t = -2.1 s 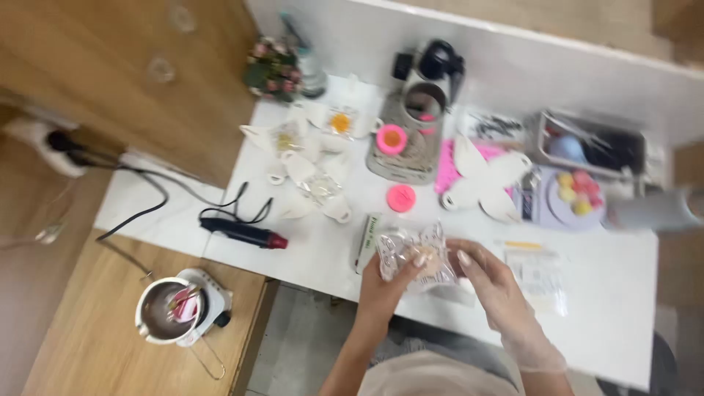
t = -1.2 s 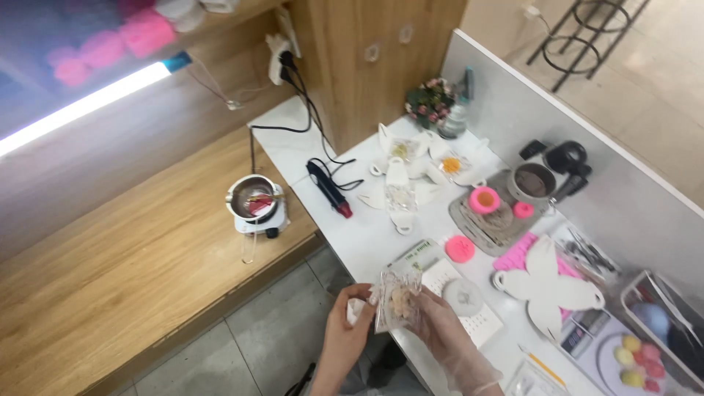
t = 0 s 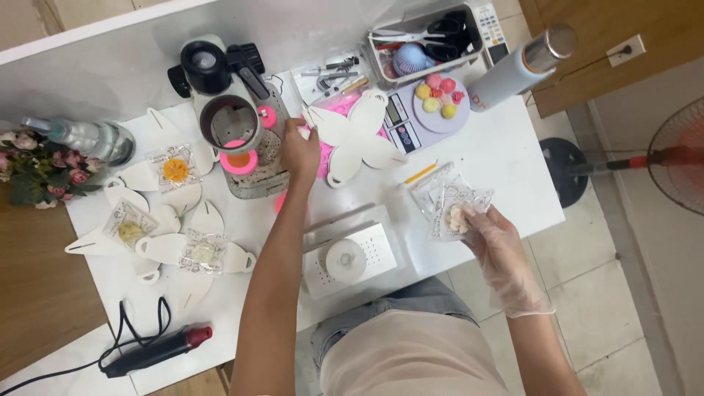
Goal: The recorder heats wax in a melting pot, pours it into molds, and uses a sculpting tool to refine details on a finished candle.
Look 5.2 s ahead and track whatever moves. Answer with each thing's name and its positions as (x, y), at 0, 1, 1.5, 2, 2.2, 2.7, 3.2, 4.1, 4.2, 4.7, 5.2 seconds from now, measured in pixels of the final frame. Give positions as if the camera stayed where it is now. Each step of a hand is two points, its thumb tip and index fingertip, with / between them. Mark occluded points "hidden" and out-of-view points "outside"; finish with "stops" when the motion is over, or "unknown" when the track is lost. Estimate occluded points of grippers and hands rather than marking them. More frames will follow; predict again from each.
clear packet with peach flower candle: (459, 216) (460, 200) (416, 203) (381, 214) (378, 211) (371, 216) (341, 218) (179, 226) (173, 225) (175, 231) (170, 225)
white petal-shaped paper box cutout: (354, 137) (378, 185) (196, 247) (172, 216) (173, 222) (154, 257) (143, 271) (171, 236) (167, 235) (169, 237) (168, 230)
white folded tissue: (304, 132) (311, 224) (227, 305) (199, 280) (189, 272) (167, 304) (171, 318) (206, 279) (203, 278) (210, 276) (256, 341)
left hand: (315, 129)/(303, 126) (313, 199)/(318, 196) (203, 299)/(209, 288) (186, 262)/(203, 254) (175, 265)/(186, 257) (148, 299)/(158, 296) (147, 313)/(167, 306) (195, 272)/(204, 266) (193, 271)/(201, 266) (199, 267)/(204, 266) (247, 334)/(256, 321)
right hand: (472, 210)/(463, 205) (472, 197)/(460, 189) (427, 195)/(417, 191) (391, 211)/(384, 199) (388, 211)/(384, 196) (378, 211)/(374, 197) (350, 217)/(348, 205) (170, 223)/(174, 219) (163, 222)/(167, 221) (173, 240)/(185, 226) (173, 283)/(172, 269)

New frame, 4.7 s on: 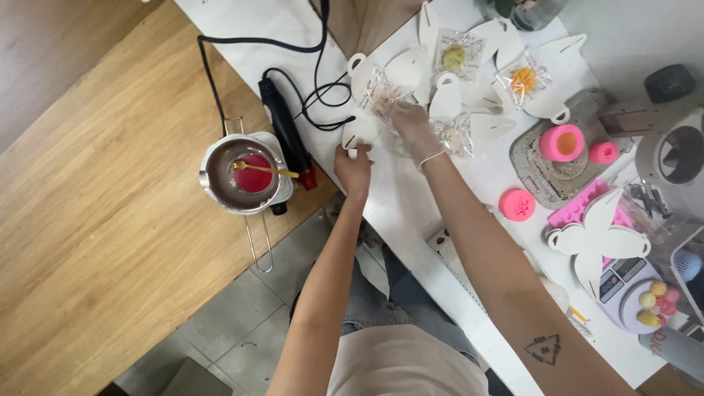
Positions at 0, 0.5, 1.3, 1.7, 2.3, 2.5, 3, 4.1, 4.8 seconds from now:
white folded tissue: (353, 153) (321, 233) (235, 248) (261, 239) (262, 231) (273, 227) (274, 223) (274, 230) (283, 232)
steel melting pot: (240, 173) (240, 173) (240, 173) (240, 173) (240, 173) (240, 173) (206, 198) (162, 200) (173, 201)
small gold spoon: (265, 169) (265, 169) (265, 169) (265, 169) (265, 169) (265, 169) (234, 184) (188, 217) (218, 206)
left hand: (361, 140)/(358, 141) (327, 222)/(336, 221) (225, 232)/(240, 225) (245, 224)/(263, 217) (261, 231)/(262, 218) (265, 224)/(275, 213) (258, 219)/(276, 213) (256, 215)/(287, 214) (265, 216)/(296, 218)
right hand: (383, 103)/(391, 104) (414, 154)/(413, 139) (336, 239)/(333, 217) (313, 202)/(330, 173) (394, 220)/(388, 204) (353, 198)/(354, 177) (288, 161)/(295, 151) (241, 197)/(248, 191) (253, 198)/(258, 193)

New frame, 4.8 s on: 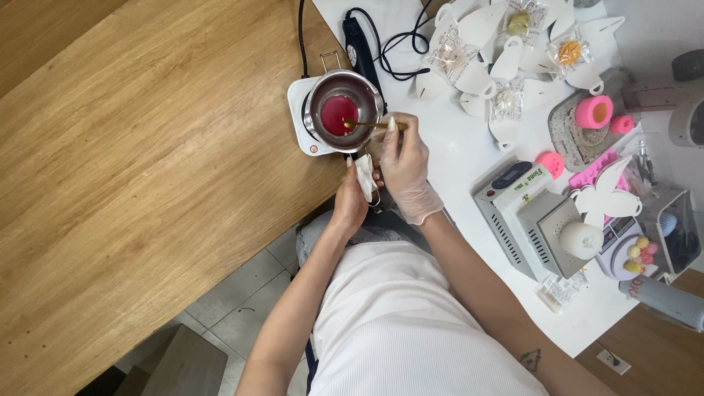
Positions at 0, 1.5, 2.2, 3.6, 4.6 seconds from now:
white folded tissue: (365, 176) (357, 174) (357, 173) (335, 170) (340, 171)
steel melting pot: (343, 111) (347, 103) (358, 104) (344, 106) (338, 109)
small gold spoon: (372, 124) (374, 91) (368, 98) (367, 107) (356, 97)
left hand: (348, 159)/(378, 163) (346, 172)/(364, 167) (348, 170)/(362, 168) (328, 167)/(341, 165) (331, 166)/(341, 167)
right hand: (389, 125)/(390, 121) (382, 85)/(380, 89) (390, 140)/(385, 142) (379, 96)/(380, 87) (369, 83)/(364, 82)

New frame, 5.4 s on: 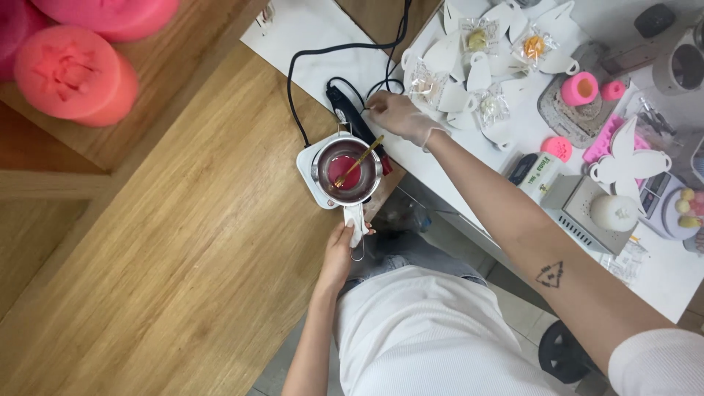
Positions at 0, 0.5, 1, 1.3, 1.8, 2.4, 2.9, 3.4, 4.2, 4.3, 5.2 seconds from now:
black heat gun with red nozzle: (354, 121) (377, 111) (446, 106) (442, 90) (443, 129) (437, 138) stops
left hand: (351, 224)/(363, 219) (349, 225)/(362, 222) (348, 218)/(362, 216) (352, 218)/(366, 215) (349, 215)/(364, 215) (352, 214)/(364, 207) stops
right hand: (369, 111)/(372, 104) (347, 104)/(353, 67) (457, 54)/(431, 63) (483, 41)/(458, 31) (506, 93)/(480, 99) (498, 111)/(471, 110) (495, 111)/(472, 110) (495, 112)/(471, 114) (494, 113)/(470, 114) (494, 112)/(470, 113) (496, 117)/(471, 120)

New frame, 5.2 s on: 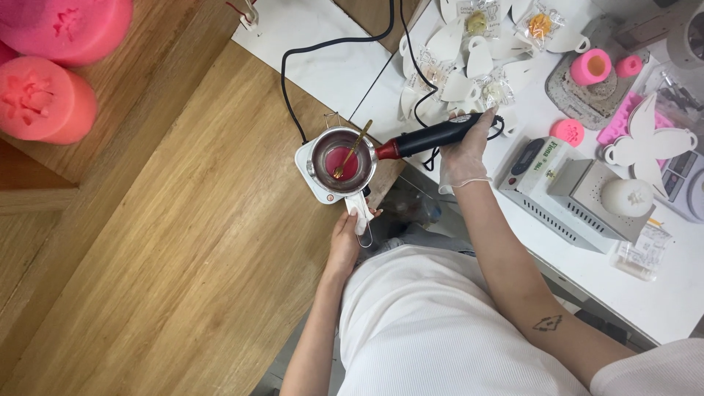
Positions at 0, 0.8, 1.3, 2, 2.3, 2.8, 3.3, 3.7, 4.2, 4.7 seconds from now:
black heat gun with red nozzle: (437, 135) (433, 145) (435, 151) (439, 151) (441, 150) (443, 145) (443, 142) (433, 133) (423, 133) (422, 136)
left hand: (353, 211)/(367, 203) (352, 212)/(367, 214) (354, 216)/(361, 217) (358, 217)/(366, 218) (359, 212)/(370, 214) (356, 209)/(367, 210) (355, 219)/(368, 222) (360, 218)/(370, 224) (363, 219)/(373, 224) (364, 218)/(376, 222)
right hand: (497, 105)/(470, 110) (496, 124)/(472, 127) (500, 129)/(476, 133) (502, 129)/(477, 134) (506, 132)/(478, 135) (512, 128)/(488, 125) (503, 114)/(486, 109) (475, 107)/(485, 77) (454, 113)/(472, 78) (451, 114)/(464, 81)

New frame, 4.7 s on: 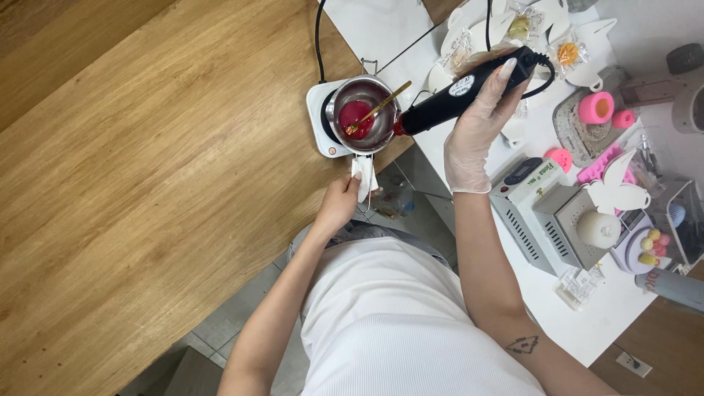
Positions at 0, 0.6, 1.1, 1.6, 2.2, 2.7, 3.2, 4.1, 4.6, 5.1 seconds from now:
black heat gun with red nozzle: (461, 93) (460, 95) (460, 93) (448, 89) (414, 80) (414, 81) (422, 86) (408, 75) (411, 68) (429, 60)
right hand: (508, 73)/(520, 50) (502, 76)/(522, 52) (498, 74)/(520, 53) (483, 64)/(498, 38) (414, 46)/(415, 33) (416, 48)/(416, 36) (425, 59)/(432, 37) (410, 39)/(409, 26) (413, 22)/(407, 16) (445, 11)/(429, 14)

